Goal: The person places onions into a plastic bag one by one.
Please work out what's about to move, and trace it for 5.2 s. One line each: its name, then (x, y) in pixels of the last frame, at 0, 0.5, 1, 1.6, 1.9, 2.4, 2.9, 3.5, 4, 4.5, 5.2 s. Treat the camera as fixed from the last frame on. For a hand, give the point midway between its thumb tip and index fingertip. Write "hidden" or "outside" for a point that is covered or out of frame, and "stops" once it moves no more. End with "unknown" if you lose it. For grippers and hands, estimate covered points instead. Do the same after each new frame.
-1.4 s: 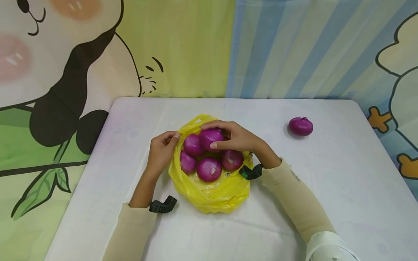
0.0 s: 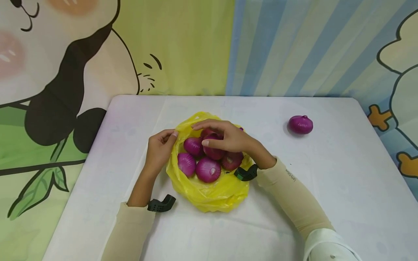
red onion: (300, 125) (300, 125) (300, 125) (300, 125) (300, 125) (300, 125) (300, 125) (303, 125) (304, 123) (295, 120) (282, 122)
right hand: (197, 136) (201, 135) (220, 131) (255, 124) (272, 120) (299, 108) (308, 109) (299, 119) (299, 117) (287, 117) (272, 116)

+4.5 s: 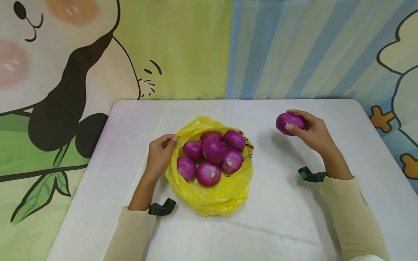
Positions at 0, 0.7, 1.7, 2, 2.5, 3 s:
red onion: (289, 123) (274, 124) (232, 130) (225, 129) (201, 138) (191, 147)
right hand: (287, 119) (271, 118) (229, 124) (222, 124) (196, 136) (185, 147)

